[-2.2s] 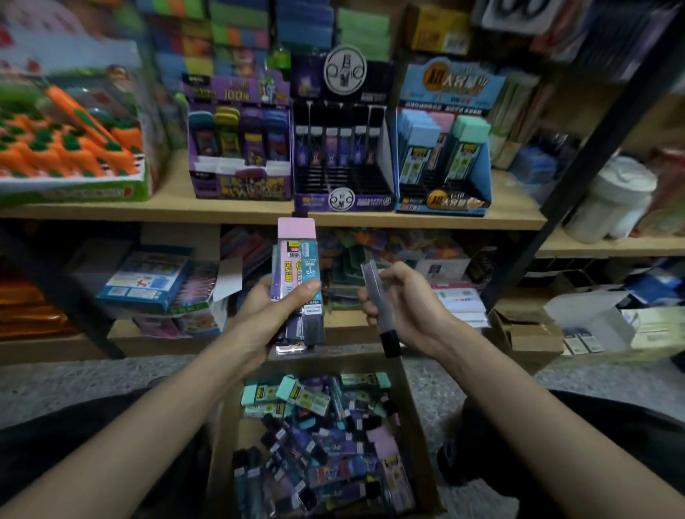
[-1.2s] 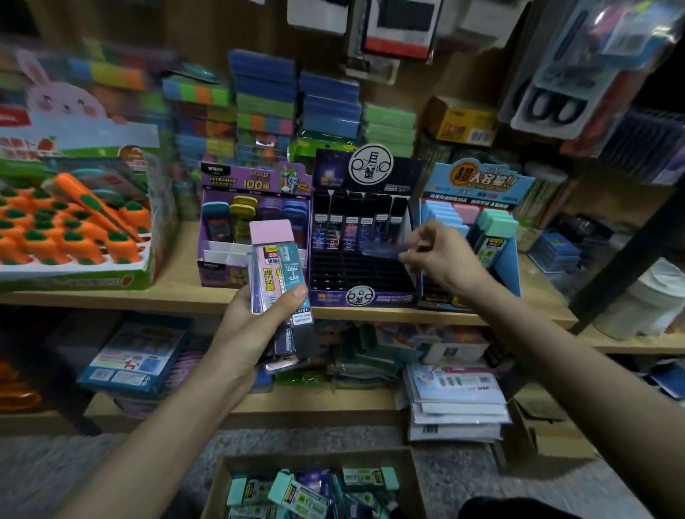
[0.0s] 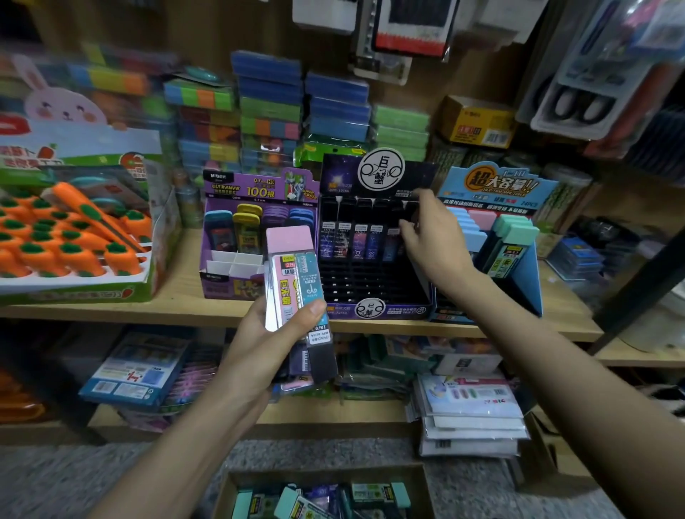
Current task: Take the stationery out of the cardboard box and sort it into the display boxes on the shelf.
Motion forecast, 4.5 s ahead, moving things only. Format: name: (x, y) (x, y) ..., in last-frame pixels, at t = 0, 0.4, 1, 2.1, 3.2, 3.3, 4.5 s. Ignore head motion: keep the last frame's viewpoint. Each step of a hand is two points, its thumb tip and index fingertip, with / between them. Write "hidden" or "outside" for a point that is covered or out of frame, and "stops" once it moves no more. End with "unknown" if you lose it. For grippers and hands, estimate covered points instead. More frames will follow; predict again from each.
teal lead tube with black cap: (315, 314) (333, 322) (389, 304) (410, 238) stops
wide pink lead case: (289, 280) (308, 287) (301, 281) (297, 280) (364, 297) (380, 300) (555, 256)
dark blue lead tube with black cap: hidden hidden hidden hidden (333, 321) (347, 320) (440, 304)
blue-pink lead tube with black cap: hidden hidden hidden hidden (327, 274) (336, 273) (424, 250)
purple-teal lead tube with black cap: hidden hidden hidden hidden (311, 321) (323, 319) (412, 298)
wide pink lead case: hidden hidden (312, 367) (311, 367) (329, 384) (341, 381) hidden
left hand: (322, 310)/(314, 290) (338, 319)/(329, 291) (318, 293)/(320, 285) (311, 297)/(312, 284) (351, 327)/(349, 310) (363, 329)/(360, 310) (462, 327)/(440, 290)
right hand: (401, 219)/(409, 200) (325, 294)/(328, 300) (384, 300)/(375, 283) (414, 225)/(417, 205) (368, 275)/(363, 284) (383, 279)/(374, 282) (570, 241)/(556, 245)

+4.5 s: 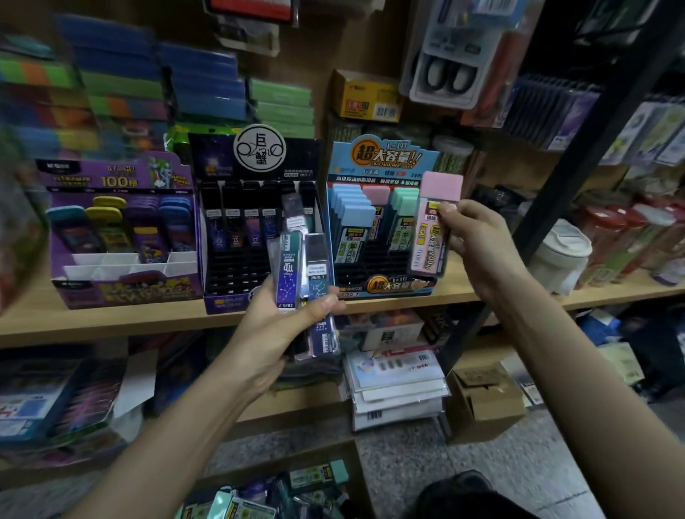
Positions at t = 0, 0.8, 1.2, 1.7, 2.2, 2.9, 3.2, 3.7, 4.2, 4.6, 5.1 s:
wide pink lead case: (433, 224) (379, 212) (383, 210) (378, 217) (373, 212) stops
dark blue lead tube with black cap: (318, 284) (288, 278) (286, 276) (277, 275) (228, 282) (222, 221) (214, 230) (204, 233) stops
blue-pink lead tube with black cap: (295, 230) (268, 224) (264, 222) (254, 221) (201, 230) (103, 263) (109, 262) (140, 270) (197, 241) (243, 223) (238, 232)
purple-teal lead tube with black cap: (288, 280) (261, 275) (258, 275) (248, 274) (190, 287) (75, 302) (80, 302) (109, 305) (150, 308) (128, 308) (135, 308)
wide pink lead case: hidden hidden hidden hidden hidden (123, 348) (122, 352) (141, 356) (174, 350) (157, 337) (162, 337)
left hand: (334, 304)/(322, 269) (306, 293)/(289, 259) (303, 291)/(287, 260) (294, 290)/(279, 259) (238, 298)/(230, 266) (110, 296)/(116, 279) (116, 298)/(123, 282) (144, 304)/(145, 287) (181, 310)/(182, 294) (159, 313)/(161, 293) (165, 314)/(166, 292)
right hand: (440, 207)/(430, 212) (383, 211)/(389, 192) (387, 193)/(385, 186) (378, 194)/(375, 185) (224, 272)/(231, 276) (219, 205)/(232, 207) (212, 218)/(221, 219) (211, 229)/(228, 220) (202, 233)/(204, 232) (248, 213)/(249, 207) (242, 225)/(242, 219)

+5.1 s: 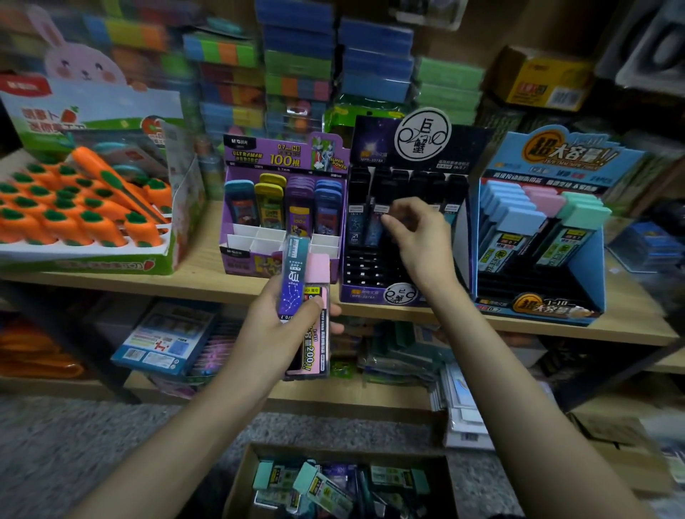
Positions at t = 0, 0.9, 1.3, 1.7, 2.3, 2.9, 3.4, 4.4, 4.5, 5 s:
purple-teal lead tube with black cap: (292, 286) (340, 310) (363, 265) (320, 290) (338, 291) (407, 210) (396, 217) stops
grey-backed lead tube with black cap: hidden hidden hidden hidden (321, 294) (323, 278) (318, 283) (349, 291) (352, 292) (429, 234)
wide pink lead case: (311, 319) (350, 357) (312, 308) (282, 291) (295, 294) (295, 290) (289, 292) (320, 296) (321, 298) (314, 289)
left hand: (316, 296)/(319, 274) (378, 316)/(378, 302) (327, 282)/(324, 261) (304, 265)/(293, 253) (323, 279)/(312, 256) (313, 269)/(304, 255) (310, 275)/(298, 261) (343, 275)/(333, 252) (342, 274)/(334, 255) (318, 254)/(327, 251)
right hand: (385, 214)/(385, 208) (344, 269)/(350, 274) (389, 245)/(391, 245) (341, 312)/(333, 301) (339, 276)/(334, 265) (414, 195)/(418, 194) (403, 203)/(406, 197) (347, 261)/(347, 276) (352, 258)/(357, 274) (436, 207)/(430, 211)

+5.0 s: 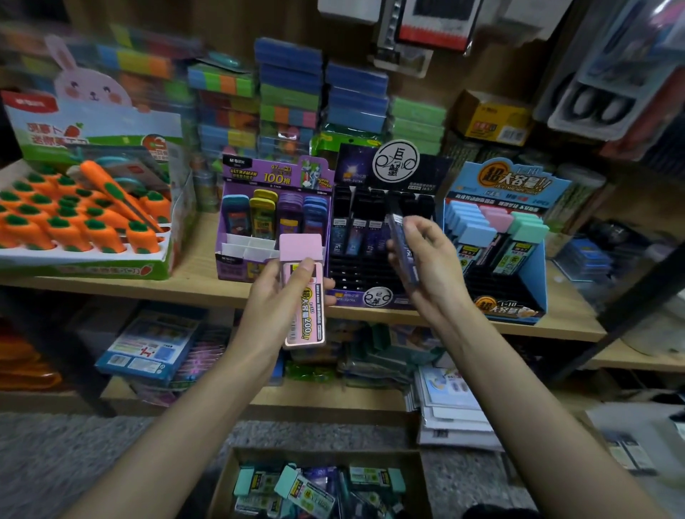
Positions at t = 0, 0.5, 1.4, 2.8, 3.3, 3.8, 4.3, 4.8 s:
grey-backed lead tube with black cap: (401, 244) (393, 229) (387, 235) stops
wide pink lead case: (303, 290) (301, 293) (315, 296) (488, 240) (485, 240) (479, 241) (487, 243) (487, 243)
left hand: (307, 259)/(315, 257) (303, 263)/(313, 260) (323, 267)/(333, 264) (459, 293)/(418, 272) (461, 294)/(419, 272) (454, 292)/(425, 267) (368, 361)/(361, 356) outside
right hand: (406, 222)/(402, 224) (396, 222)/(404, 214) (397, 237)/(400, 240) (522, 224)/(514, 215) (517, 221)/(508, 212) (515, 224)/(509, 222) (500, 297)/(495, 283) outside

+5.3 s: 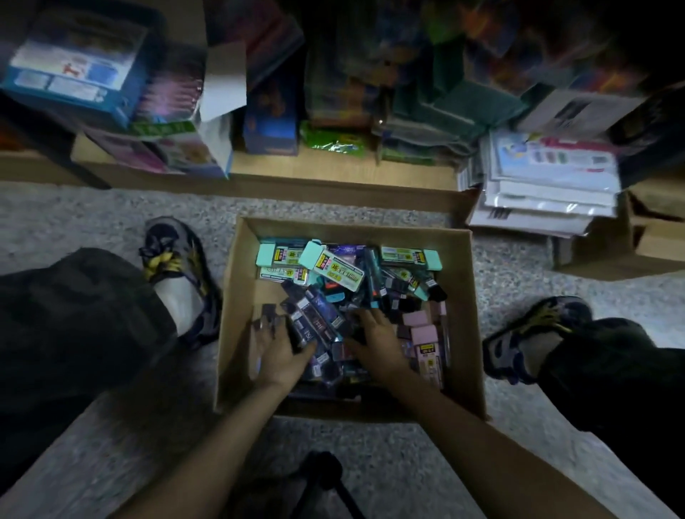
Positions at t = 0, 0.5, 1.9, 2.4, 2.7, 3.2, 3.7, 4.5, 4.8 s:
bunch of black-capped lead tubes: (316, 337) (301, 332) (315, 327) (334, 311) (333, 303) (352, 140) outside hidden hidden
bright blue lead tube with black cap: hidden hidden (342, 300) (361, 278) (369, 270) outside outside outside outside
light blue lead case with red label: hidden hidden hidden hidden hidden (405, 86) outside outside outside
dark red lead tube with black cap: hidden hidden (324, 310) (335, 312) (338, 307) (365, 156) outside outside outside
left hand: (314, 339)/(281, 311) (302, 329)/(264, 336) (296, 310)/(292, 311) (360, 287)/(358, 274) (370, 275)/(370, 261) (423, 10)/(415, 29) unknown
right hand: (345, 339)/(352, 309) (307, 329)/(332, 312) (336, 328)/(339, 313) (341, 325)/(356, 298) (373, 298)/(374, 299) (584, 31)/(605, 31) unknown

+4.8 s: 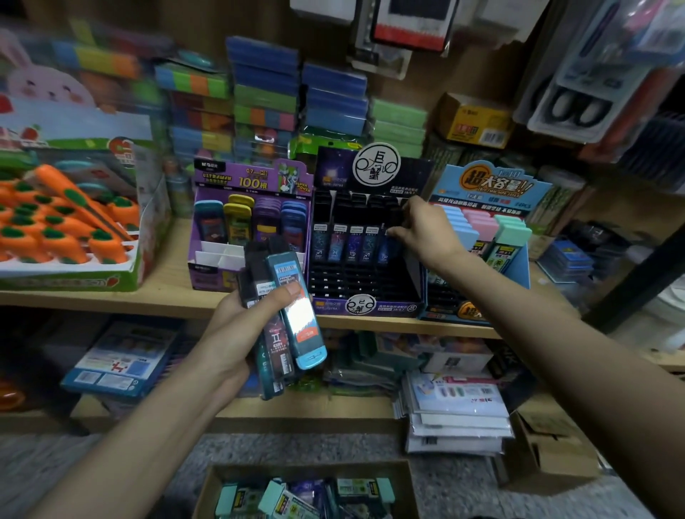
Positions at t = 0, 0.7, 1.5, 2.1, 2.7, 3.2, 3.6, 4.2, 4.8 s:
bunch of black-capped lead tubes: (268, 324) (265, 322) (131, 317) (165, 326) (286, 330) (291, 328) (286, 332) (280, 327) (282, 373)
light blue lead case with red label: (298, 310) (306, 297) (211, 211) (211, 222) stops
pink-purple lead tube with black cap: hidden (285, 299) (152, 284) (192, 292) (378, 246) (408, 224) (403, 245) stops
dark red lead tube with black cap: (275, 326) (274, 319) (138, 316) (169, 323) (290, 318) (300, 321) (295, 319) (290, 317) (304, 362)
left hand: (299, 291)/(299, 280) (296, 280)/(297, 271) (160, 275)/(156, 272) (194, 282)/(199, 269) (320, 289)/(318, 285) (330, 296)/(324, 294) (324, 295)/(316, 293) (318, 288)/(311, 286) (345, 340)/(333, 335)
right hand: (389, 230)/(405, 216) (296, 321)/(304, 325) (208, 196)/(224, 187) (194, 202)/(201, 222) (391, 217)/(401, 217) (414, 205)/(421, 187) (414, 221)/(419, 205) (413, 220)/(418, 207) (300, 302)/(312, 301)

